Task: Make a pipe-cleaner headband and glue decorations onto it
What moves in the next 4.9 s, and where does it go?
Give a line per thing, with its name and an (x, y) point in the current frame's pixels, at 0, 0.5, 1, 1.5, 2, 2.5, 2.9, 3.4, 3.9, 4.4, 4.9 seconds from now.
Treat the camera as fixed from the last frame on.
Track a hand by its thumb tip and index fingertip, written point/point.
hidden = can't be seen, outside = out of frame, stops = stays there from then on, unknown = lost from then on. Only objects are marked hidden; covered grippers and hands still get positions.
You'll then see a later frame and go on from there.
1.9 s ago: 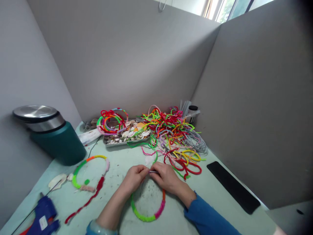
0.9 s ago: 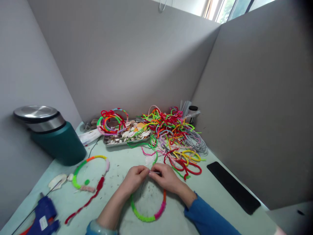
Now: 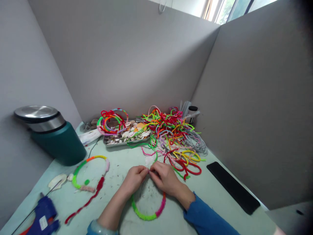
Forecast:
multicolored pipe-cleaner headband: (149, 196) (148, 198) (149, 199) (149, 194) (148, 193) (149, 195) (149, 194) (149, 194) (148, 195) (148, 198) (147, 188)
left hand: (149, 169)/(148, 177) (149, 170)/(148, 178) (149, 171)/(147, 180) (150, 173)/(151, 172) (148, 170)/(151, 172) (148, 170)/(150, 174) (149, 170)/(151, 172) (148, 170)/(150, 175) (148, 170)/(149, 175) (147, 172)/(149, 176) (146, 163)/(147, 169)
right hand: (152, 173)/(152, 174) (152, 174)/(153, 176) (153, 174)/(154, 178) (153, 167)/(151, 170) (153, 169)/(152, 171) (153, 170)/(152, 172) (153, 169)/(152, 171) (153, 170)/(152, 172) (153, 167)/(152, 170) (164, 142)/(162, 141) (165, 134)/(166, 135)

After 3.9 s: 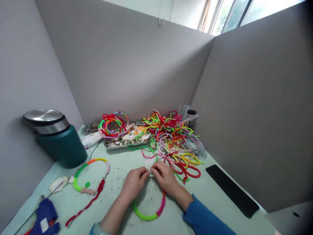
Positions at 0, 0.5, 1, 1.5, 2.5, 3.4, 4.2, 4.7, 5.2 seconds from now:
multicolored pipe-cleaner headband: (149, 197) (148, 200) (147, 190) (146, 188) (148, 190) (147, 190) (146, 194) stops
light blue pipe cleaner: hidden hidden hidden hidden hidden hidden (163, 118) (144, 142) (150, 141)
tangled bunch of colorful pipe cleaners: (168, 135) (168, 135) (168, 135) (168, 135) (168, 135) (166, 128) (168, 127) stops
left hand: (148, 173)/(150, 177) (148, 174)/(149, 179) (146, 166)/(147, 171) (142, 161)/(145, 172) (149, 170)/(147, 178) (147, 170)/(147, 177) (147, 170)/(149, 175) (139, 157)/(143, 158) (144, 161)/(146, 164)
right hand: (153, 169)/(152, 172) (164, 145)/(161, 144) (165, 137)/(166, 138) (165, 154)/(161, 157) (159, 139)/(158, 138) (165, 99)/(164, 100) (164, 117)/(163, 120) (147, 142)/(144, 145) (151, 140)/(149, 141)

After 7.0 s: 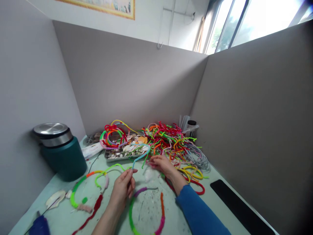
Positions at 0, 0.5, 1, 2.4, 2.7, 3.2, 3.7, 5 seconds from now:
light blue pipe cleaner: (147, 151) (159, 156) (162, 157) (147, 165) (149, 162) (153, 164) (157, 163) (152, 150)
left hand: (134, 169)/(138, 171) (142, 174)/(144, 179) (138, 173)/(144, 175) (130, 168)/(134, 172) (134, 170)/(139, 175) (133, 171)/(135, 176) (133, 172)/(137, 176) (138, 174)/(143, 178)
right hand: (152, 159)/(152, 159) (155, 150)/(150, 153) (161, 147)/(158, 149) (148, 168)/(142, 168) (149, 164)/(144, 162) (134, 174)/(134, 176) (139, 169)/(135, 173) (139, 168)/(142, 173)

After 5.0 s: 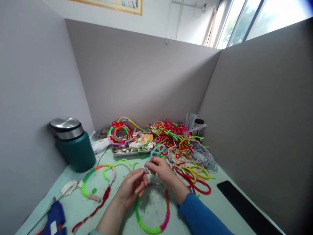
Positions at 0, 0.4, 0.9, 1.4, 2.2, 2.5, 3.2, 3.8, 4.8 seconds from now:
light blue pipe cleaner: (158, 147) (159, 150) (159, 152) (159, 149) (167, 152) (168, 152) (161, 148) (162, 151) (159, 152)
left hand: (145, 169)/(150, 173) (145, 170)/(147, 172) (144, 174)/(146, 174) (146, 171)/(149, 174) (145, 180)/(147, 184) (143, 176)/(147, 183) (150, 185)/(150, 184) (148, 178)/(151, 180) (152, 179)/(151, 182)
right hand: (146, 163)/(149, 169) (145, 164)/(148, 170) (145, 165)/(148, 171) (144, 163)/(149, 170) (171, 144)/(168, 147) (169, 144)/(166, 147) (151, 165)/(151, 168) (151, 169)/(151, 171) (151, 172)/(152, 175)

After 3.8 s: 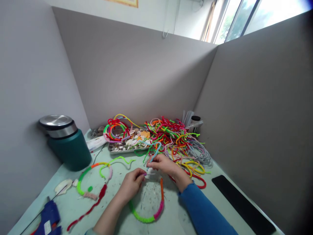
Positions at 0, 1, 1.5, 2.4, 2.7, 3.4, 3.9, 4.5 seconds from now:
multicolored pipe-cleaner headband: (146, 199) (146, 200) (146, 199) (148, 197) (148, 196) (147, 194) (143, 183) (143, 188)
light blue pipe cleaner: (158, 148) (155, 149) (155, 149) (154, 153) (154, 154) (159, 150) (160, 153) (157, 155)
left hand: (145, 175)/(147, 177) (148, 175)/(148, 179) (148, 176)/(147, 179) (148, 176)/(147, 172) (148, 176)/(150, 175) (147, 174)/(148, 175) (137, 162)/(135, 163) (140, 165)/(138, 168)
right hand: (147, 166)/(147, 168) (147, 169)/(148, 172) (147, 169)/(148, 172) (146, 168)/(151, 173) (145, 170)/(148, 175) (155, 152)/(152, 158) (152, 158)/(148, 164) (148, 161)/(146, 165)

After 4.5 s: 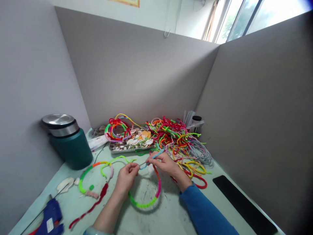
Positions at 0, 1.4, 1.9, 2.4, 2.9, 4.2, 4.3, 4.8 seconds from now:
multicolored pipe-cleaner headband: (144, 187) (144, 190) (144, 192) (148, 195) (149, 192) (146, 182) (145, 182) (144, 187)
light blue pipe cleaner: (158, 154) (165, 164) (166, 165) (153, 161) (156, 148) (155, 153) stops
left hand: (141, 165)/(139, 167) (143, 169)/(142, 174) (141, 172)/(142, 175) (146, 175)/(145, 179) (147, 174)/(148, 172) (139, 163)/(138, 167) (139, 163)/(137, 167) (142, 166)/(140, 170)
right hand: (149, 160)/(147, 164) (144, 171)/(145, 171) (143, 172)/(145, 174) (146, 167)/(149, 168) (148, 167)/(149, 166) (150, 162)/(148, 161) (152, 157)/(149, 157) (147, 162)/(145, 161)

